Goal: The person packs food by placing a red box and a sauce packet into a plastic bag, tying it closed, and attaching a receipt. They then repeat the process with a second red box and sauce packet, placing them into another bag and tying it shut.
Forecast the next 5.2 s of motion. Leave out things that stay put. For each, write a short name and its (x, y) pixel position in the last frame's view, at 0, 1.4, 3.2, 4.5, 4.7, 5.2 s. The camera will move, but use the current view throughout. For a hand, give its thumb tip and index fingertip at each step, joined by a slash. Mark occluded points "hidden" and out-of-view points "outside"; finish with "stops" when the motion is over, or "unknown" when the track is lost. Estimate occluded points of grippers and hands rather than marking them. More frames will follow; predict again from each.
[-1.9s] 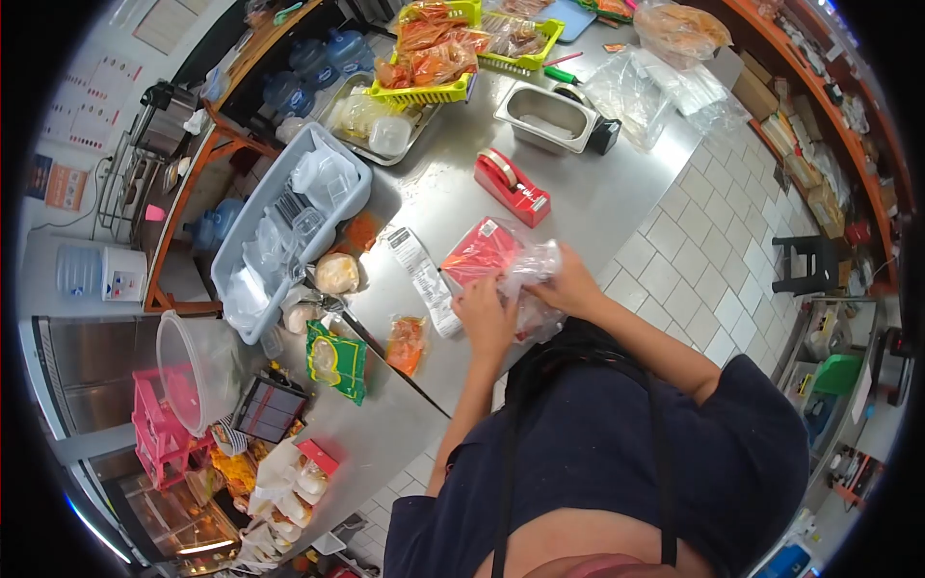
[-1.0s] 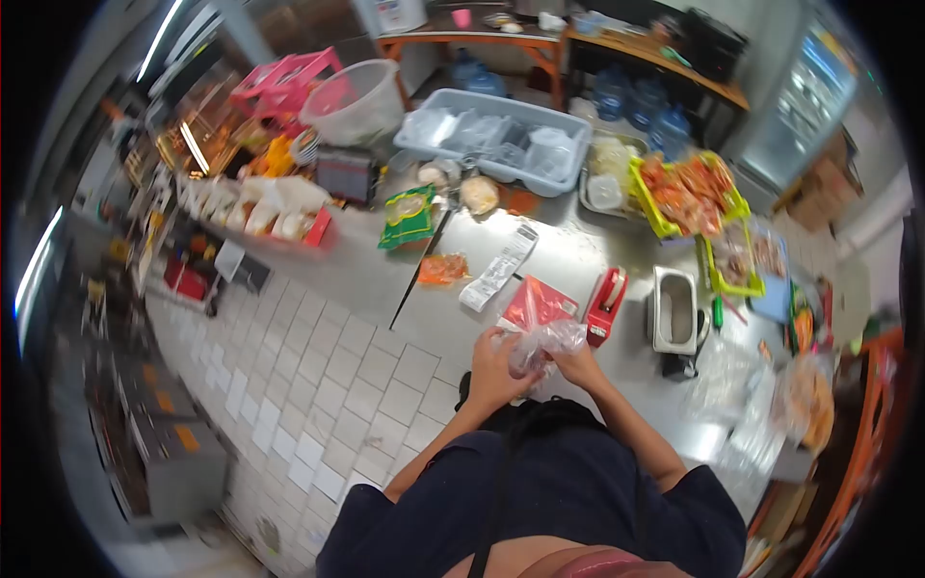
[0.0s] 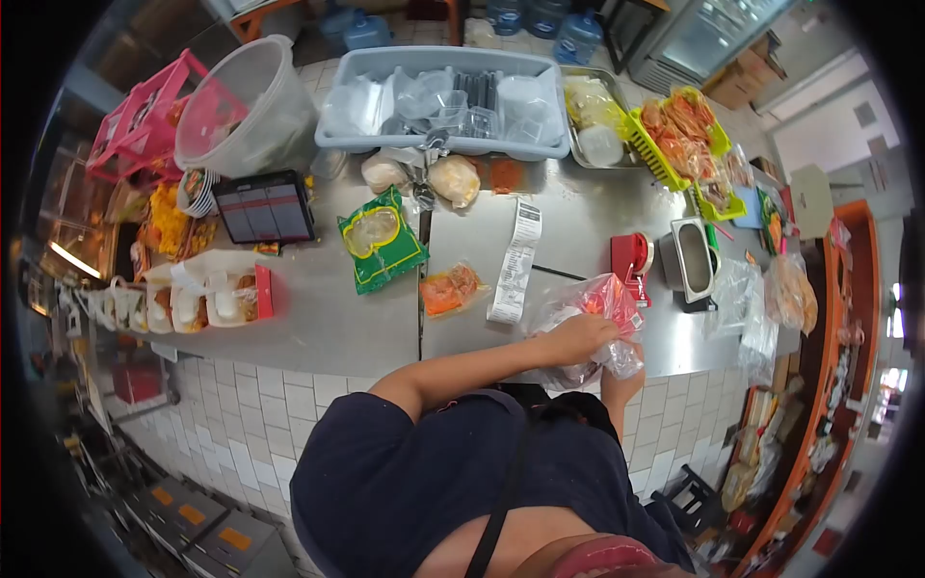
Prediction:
clear plastic bag: hidden (766, 334) (750, 338) (629, 388) (620, 383) (461, 390)
left hand: (598, 347)/(612, 336) (642, 347)/(639, 305) (675, 358)/(668, 335) (488, 333)/(592, 372) (511, 349)/(562, 359) (453, 422)/(446, 387)
right hand: (611, 346)/(618, 339) (765, 338)/(765, 338) (750, 362)/(751, 359) (694, 392)/(684, 363) (722, 384)/(717, 355) (582, 391)/(587, 366)

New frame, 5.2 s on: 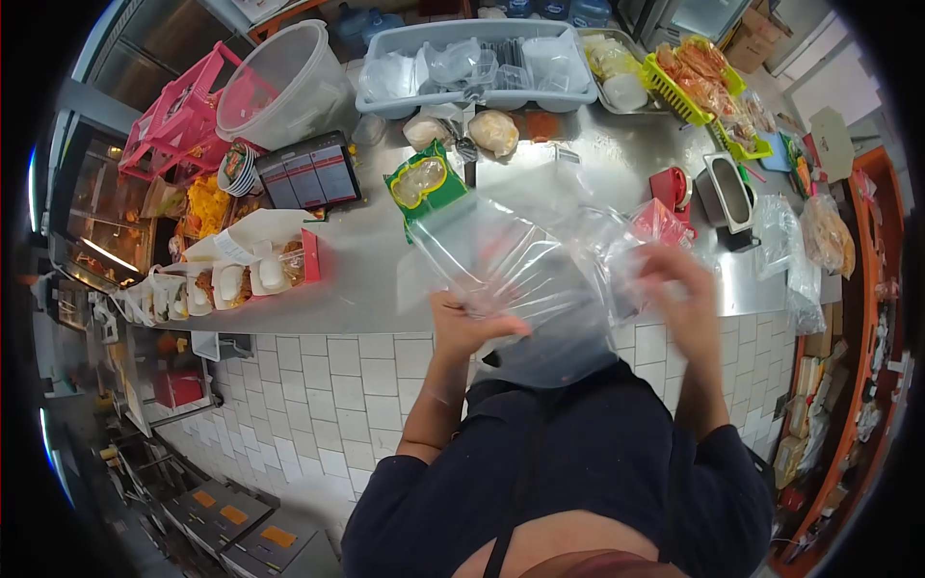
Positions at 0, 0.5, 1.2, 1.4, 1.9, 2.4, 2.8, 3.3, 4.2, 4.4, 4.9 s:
clear plastic bag: (528, 282) (472, 320) (442, 293) (487, 296) (411, 281) (443, 278) (431, 292) (428, 296) (598, 205) (609, 227) (605, 297)
orange sauce packet: (499, 253) (499, 253) (499, 253) (499, 253) (497, 241) (495, 225) (414, 297) (422, 293) (617, 276) (636, 274) (593, 302)
left hand: (521, 320)/(510, 286) (472, 303)/(469, 286) (383, 293)/(359, 284) (445, 290)/(428, 276) (374, 277)/(383, 276) (399, 274)/(410, 270) (387, 293)/(394, 284) (384, 294)/(380, 287) (496, 126)/(485, 112) (498, 162)/(495, 144) (503, 220)/(510, 234)
right hand: (651, 269)/(650, 244) (526, 288)/(514, 284) (487, 287)/(525, 277) (480, 260)/(478, 243) (498, 241)/(498, 224) (496, 203)/(488, 181) (418, 276)/(402, 261) (435, 257)/(454, 242) (702, 151)/(683, 93) (678, 221)/(670, 178) (679, 291)/(658, 263)

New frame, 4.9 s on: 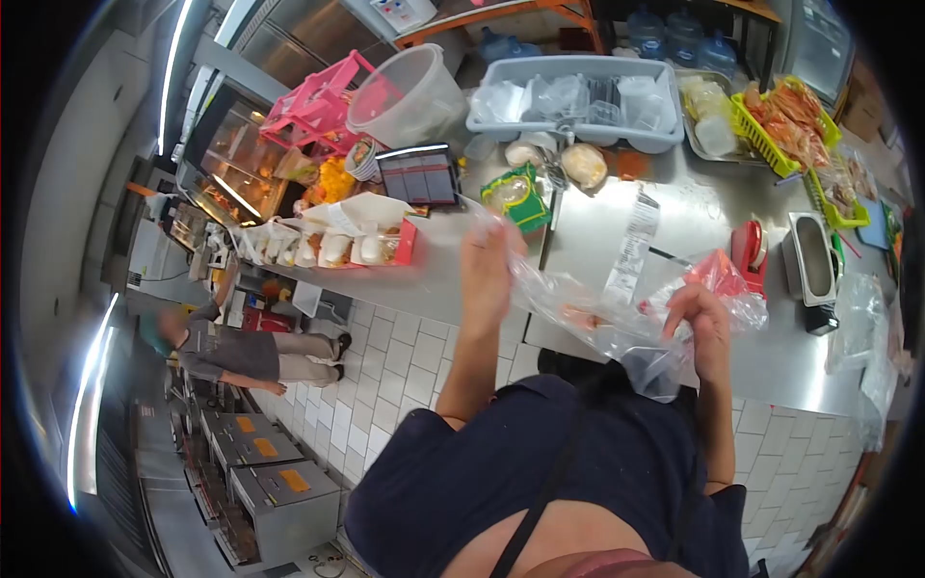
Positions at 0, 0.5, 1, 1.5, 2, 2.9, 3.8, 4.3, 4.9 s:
clear plastic bag: (590, 311) (601, 342) (631, 334) (640, 323) (600, 334) (592, 352) (605, 400) (568, 344) (467, 351)
orange sauce packet: (581, 315) (607, 339) (664, 335) (667, 321) (619, 356) (647, 395) hidden hidden hidden
left hand: (497, 217)/(510, 233) (570, 296)/(563, 278) (585, 288)/(580, 283) (617, 343)/(627, 314) (577, 342)/(574, 321) (578, 307)/(591, 294) (563, 304)/(576, 291) (529, 255)/(570, 242) (451, 289)/(467, 289)
right hand: (680, 330)/(673, 298) (631, 286)/(616, 287) (649, 284)/(648, 305) (670, 339)/(665, 307) (643, 340)/(640, 337) (639, 387)/(653, 361) (641, 477)/(647, 468) (588, 426)/(633, 378) (539, 350)/(519, 336)

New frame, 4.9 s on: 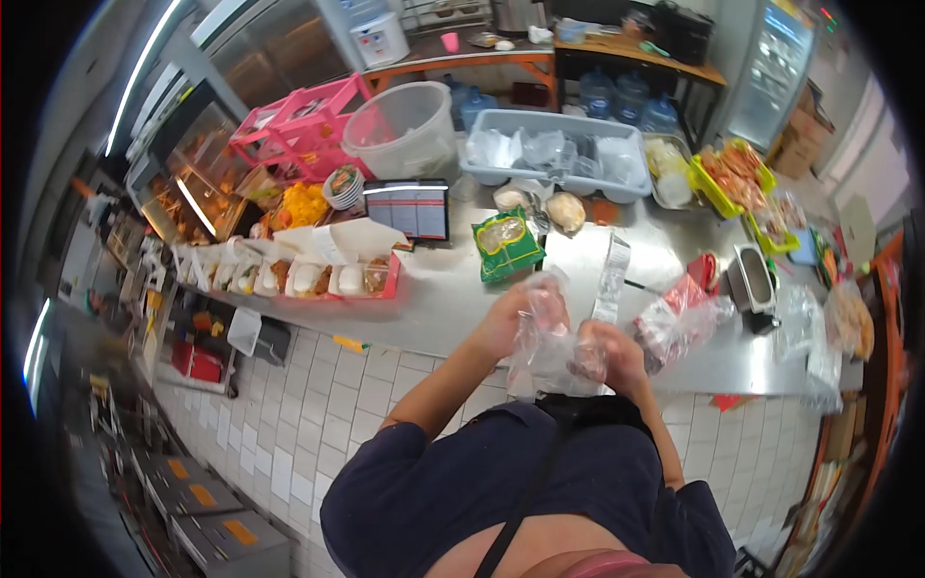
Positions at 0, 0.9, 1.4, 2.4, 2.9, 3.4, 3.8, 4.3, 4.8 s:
clear plastic bag: (552, 351) (638, 438) (690, 402) (555, 534) (613, 567) (667, 517) (676, 515) (626, 485) (667, 485)
orange sauce packet: hidden hidden hidden (594, 449) (626, 448) hidden hidden hidden hidden
left hand: (543, 296)/(555, 296) (648, 458)/(637, 451) (723, 424)/(725, 394) (567, 516)/(561, 485) (618, 471)/(600, 472) (674, 460)/(664, 445) (678, 451)/(676, 437) (654, 467)/(652, 455) (648, 453)/(644, 444)
right hand: (618, 339)/(589, 336) (682, 434)/(648, 385) (679, 389)/(664, 362) (746, 270)/(749, 271) (773, 257)/(774, 255) (675, 440)/(679, 435) (689, 425)/(702, 422) (669, 422)/(667, 419) (666, 433)/(665, 429)

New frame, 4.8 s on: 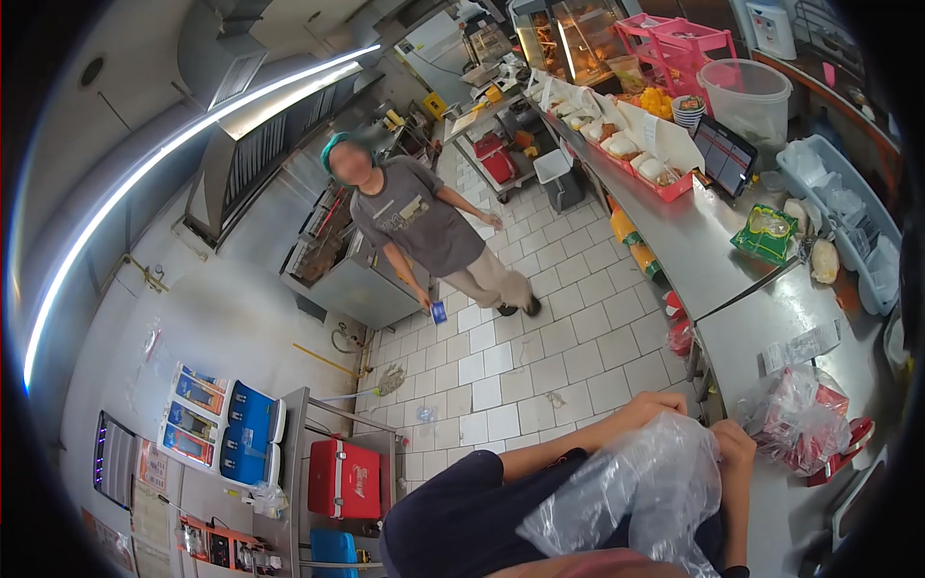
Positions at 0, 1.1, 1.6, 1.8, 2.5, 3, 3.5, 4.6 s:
clear plastic bag: (643, 484) (781, 372) (842, 434) (840, 452) hidden hidden hidden hidden
orange sauce packet: hidden (722, 464) (751, 481) (760, 486) (740, 558) outside outside hidden
long white paper receipt: (799, 347) (799, 347) (799, 347) (799, 347) (882, 344) hidden hidden hidden
left hand: (676, 436)/(683, 428) (742, 446)/(744, 445) (774, 469)/(783, 460) (794, 452)/(804, 451) unknown
right hand: (702, 444)/(706, 434) (751, 462)/(749, 454) (767, 487)/(769, 479) (774, 489)/(775, 481) (748, 565)/(756, 558) outside outside unknown

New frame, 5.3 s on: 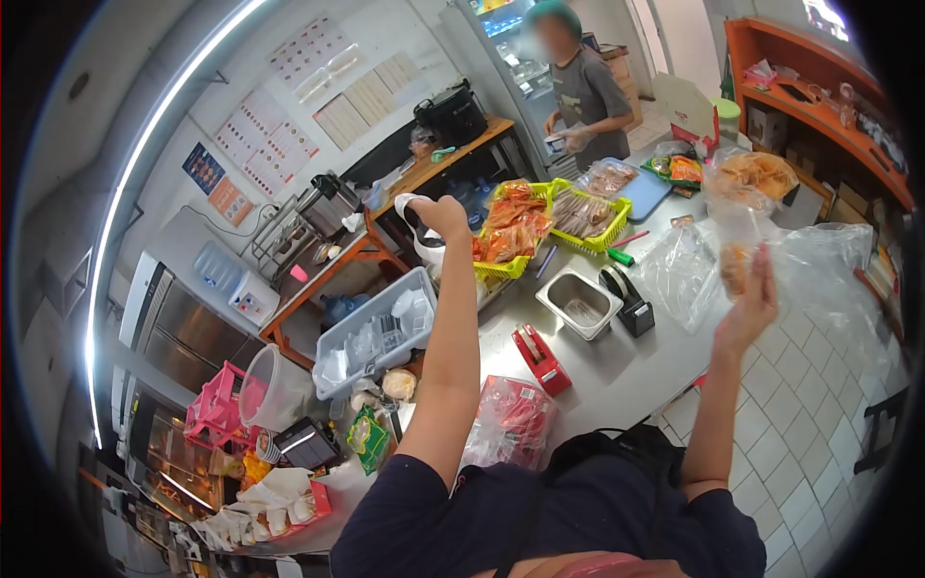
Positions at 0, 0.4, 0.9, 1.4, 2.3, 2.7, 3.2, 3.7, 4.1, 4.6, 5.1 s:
clear plastic bag: (802, 282) (652, 234) (642, 233) (652, 236) (515, 324) (459, 377) (465, 380) (476, 358) (450, 370) (472, 372) (465, 380)
orange sauce packet: (737, 269) (585, 249) (580, 252) (593, 257) (529, 409) (462, 454) (474, 454) (485, 428) (455, 433) (492, 427) (489, 427)
long white paper receipt: (415, 224) (435, 236) (427, 242) (429, 236) (436, 393) stops
left hand: (438, 194)/(412, 192) (445, 202)/(447, 209) (433, 206)/(434, 211) (437, 201)/(434, 206) (503, 397)/(509, 380) (456, 426)/(451, 411) (459, 430)/(473, 423) (479, 406)/(478, 402) (449, 409)/(457, 391) (476, 404)/(482, 397) (471, 405)/(470, 404)
right hand: (754, 254)/(759, 240) (597, 222)/(600, 213) (588, 229)/(589, 220) (604, 232)/(601, 225) (522, 372)/(513, 369) (461, 431)/(457, 429) (487, 425)/(479, 424) (492, 402)/(487, 400) (497, 379)/(489, 374) (495, 390)/(490, 386) (499, 406)/(487, 397)

